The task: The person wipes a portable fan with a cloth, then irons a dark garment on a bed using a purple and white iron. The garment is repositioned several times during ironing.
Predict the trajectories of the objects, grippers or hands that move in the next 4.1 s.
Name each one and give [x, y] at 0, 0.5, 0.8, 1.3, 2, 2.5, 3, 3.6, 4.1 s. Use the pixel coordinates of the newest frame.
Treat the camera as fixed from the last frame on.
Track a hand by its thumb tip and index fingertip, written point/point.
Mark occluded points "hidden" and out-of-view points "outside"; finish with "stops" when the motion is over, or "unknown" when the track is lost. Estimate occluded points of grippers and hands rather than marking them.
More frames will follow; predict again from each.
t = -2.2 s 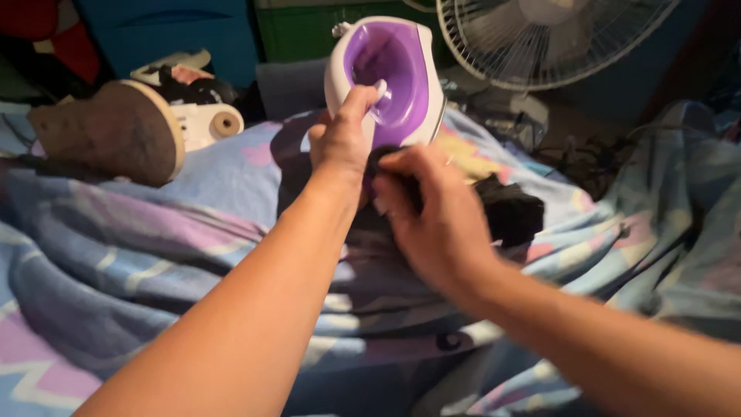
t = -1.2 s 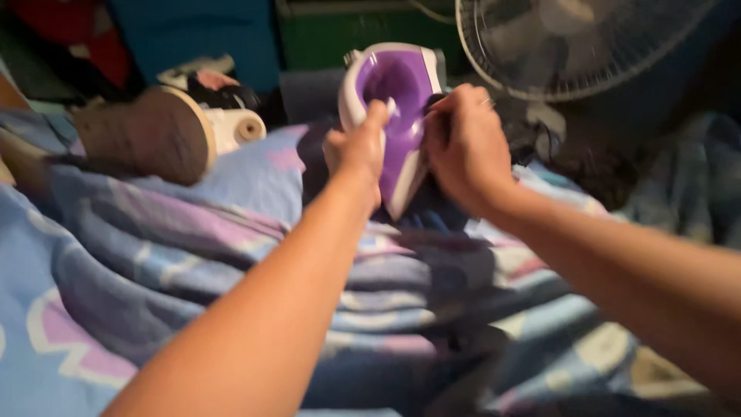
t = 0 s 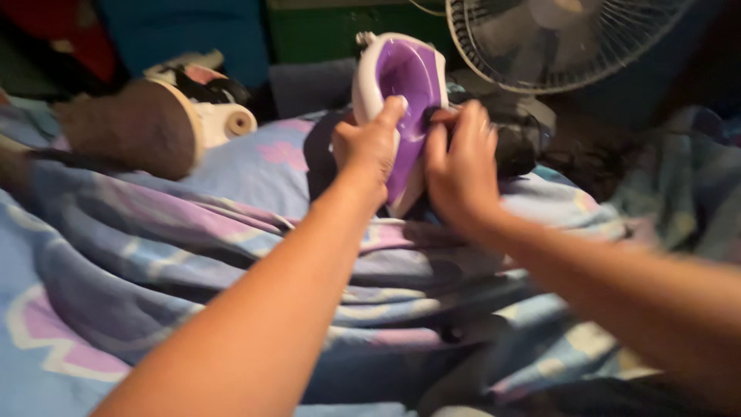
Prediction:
purple and white iron: [403, 110] [421, 122] [417, 111] [415, 110] [412, 113] [408, 112] stops
black cloth: [507, 148] [473, 123] [506, 219] [517, 205] [467, 164] [538, 197] [464, 158] [467, 156] [506, 160]
left hand: [403, 103]/[390, 117] [422, 106]/[407, 112] [419, 109]/[410, 123] [413, 106]/[406, 112] [411, 102]/[404, 110] [407, 99]/[397, 104] [400, 98]/[388, 107] [407, 103]/[393, 114] [407, 105]/[396, 120]
right hand: [438, 132]/[446, 123] [461, 51]/[472, 53] [429, 196]/[434, 192] [429, 177]/[439, 172] [451, 108]/[466, 107] [433, 149]/[446, 146] [447, 76]/[460, 71] [442, 64]/[453, 59] [434, 104]/[445, 98]

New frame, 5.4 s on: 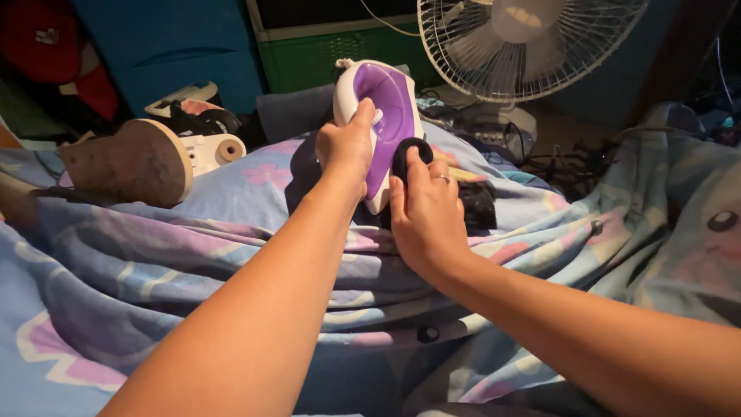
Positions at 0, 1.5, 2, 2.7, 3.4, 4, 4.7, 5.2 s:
purple and white iron: [379, 125] [394, 135] [412, 130] [402, 183] [377, 179] [380, 171] [363, 133] [371, 143]
black cloth: [469, 199] [434, 168] [512, 167] [460, 214] [419, 178] [469, 193] [434, 211] [420, 156]
left hand: [370, 101]/[359, 126] [402, 127]/[369, 135] [404, 124]/[408, 101] [379, 106]/[403, 100] [407, 120]/[391, 140] [402, 107]/[390, 126] [350, 99]/[353, 100] [364, 115]/[351, 109]
right hand: [401, 171]/[415, 145] [427, 117]/[428, 113] [541, 113]/[531, 119] [447, 140]/[438, 137] [414, 118]/[427, 109] [436, 152]/[441, 147] [408, 135]/[404, 113] [418, 145]/[419, 134]

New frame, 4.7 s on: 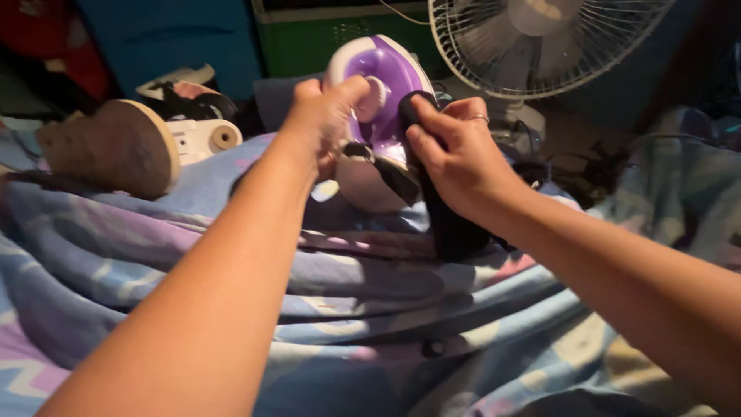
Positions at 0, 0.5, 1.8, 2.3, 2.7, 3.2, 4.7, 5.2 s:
purple and white iron: [380, 122] [387, 132] [384, 126] [380, 118] [380, 136] [393, 143] [408, 147] [414, 153]
black cloth: [452, 208] [439, 149] [437, 138] [395, 194] [430, 149] [431, 146] [449, 146] [458, 163]
left hand: [368, 84]/[370, 85] [382, 102]/[368, 95] [347, 119]/[347, 111] [340, 117]/[344, 117] [352, 116]/[349, 119] [375, 107]/[365, 107] [409, 103]/[392, 104] [428, 113]/[394, 99]
right hand: [429, 125]/[426, 101] [438, 137]/[438, 125] [428, 141]/[428, 116] [381, 203]/[376, 177] [408, 103]/[412, 91] [404, 116]/[402, 83] [444, 121]/[465, 87] [453, 115]/[467, 99]

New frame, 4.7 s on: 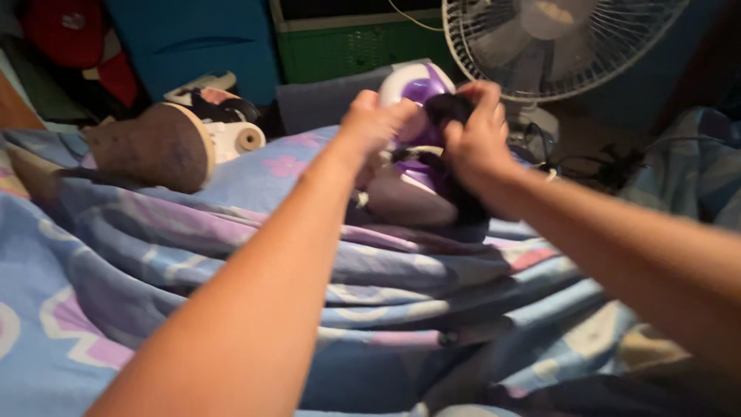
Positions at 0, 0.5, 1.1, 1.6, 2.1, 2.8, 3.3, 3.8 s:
purple and white iron: [415, 145] [419, 151] [434, 157] [437, 171] [440, 165] [444, 170] [407, 147] [398, 146]
black cloth: [454, 145] [463, 162] [476, 134] [477, 142] [487, 135] [489, 142] [472, 158] [467, 148]
left hand: [416, 103]/[399, 103] [434, 112]/[401, 99] [449, 121]/[416, 99] [456, 130]/[421, 100] [463, 130]/[415, 99] [468, 133]/[420, 91] [406, 106]/[406, 117] [390, 115]/[395, 81]
right hand: [449, 121]/[470, 87] [459, 115]/[472, 99] [463, 62]/[458, 55] [452, 65]/[446, 77] [456, 62]/[456, 75] [476, 81]/[469, 86] [464, 102]/[468, 93] [448, 86]/[448, 72]

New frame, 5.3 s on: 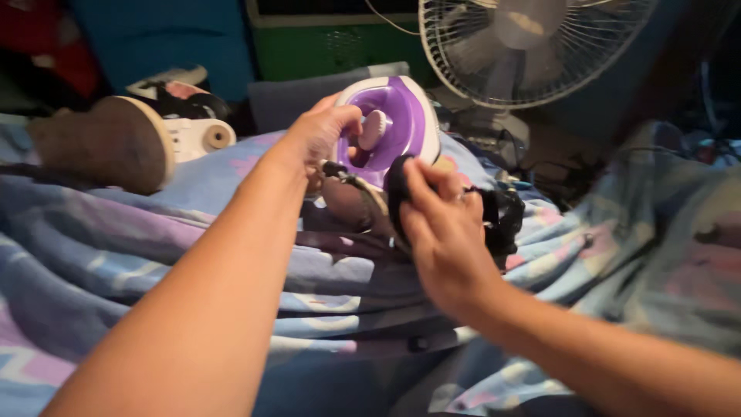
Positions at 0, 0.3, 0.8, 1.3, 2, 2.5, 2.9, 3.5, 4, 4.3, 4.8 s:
purple and white iron: [382, 145] [373, 152] [374, 142] [384, 151] [390, 150] [395, 180] [400, 156] [416, 185] [416, 186] [405, 150] [394, 174]
black cloth: [480, 218] [439, 180] [427, 210] [463, 163] [439, 147] [367, 128] [458, 153] [439, 131] [442, 130] [519, 161] [483, 149]
left hand: [357, 126]/[369, 96] [355, 127]/[362, 112] [350, 117]/[361, 121] [369, 94]/[343, 87] [366, 80]/[372, 90] [345, 83]/[359, 75] [359, 82]/[358, 109] [393, 91]/[385, 101] [401, 92]/[400, 111] [357, 63]/[364, 84] [456, 91]/[418, 82]
right hand: [413, 210]/[408, 165] [403, 115]/[401, 96] [420, 175]/[417, 145] [459, 131]/[455, 127] [435, 132]/[445, 106] [366, 74]/[370, 63] [452, 149]/[438, 130] [431, 68]/[423, 38] [426, 143]/[414, 108] [501, 170]/[491, 146] [458, 140]/[451, 127]

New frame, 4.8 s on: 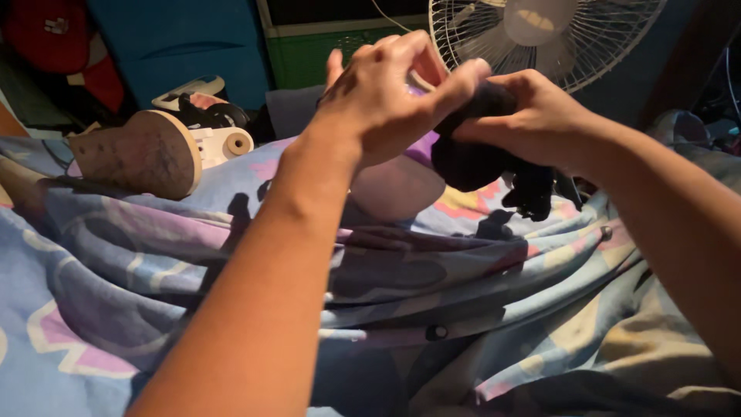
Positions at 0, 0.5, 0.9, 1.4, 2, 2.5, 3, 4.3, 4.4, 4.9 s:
purple and white iron: [399, 174] [402, 156] [422, 164] [431, 171] [445, 192] [456, 174] [453, 179] [414, 184] stops
black cloth: [486, 148] [492, 158] [485, 156] [510, 192] [456, 132] [574, 165] [438, 85] [475, 135] [477, 136] [476, 154]
left hand: [458, 93]/[421, 85] [394, 99]/[380, 113] [329, 66]/[340, 73] [243, 11]/[274, 43] [409, 64]/[377, 53] [446, 144]/[422, 152] [353, 88]/[320, 60] [442, 161]/[376, 92] [439, 161]/[377, 95] [426, 131]/[379, 106]
right hand: [461, 140]/[455, 128] [464, 148]/[450, 127] [456, 154]/[448, 136] [482, 173]/[488, 138] [418, 76]/[415, 75] [534, 114]/[515, 120] [432, 61]/[441, 53] [441, 77]/[438, 85] [442, 80]/[440, 85] [449, 83]/[450, 97]

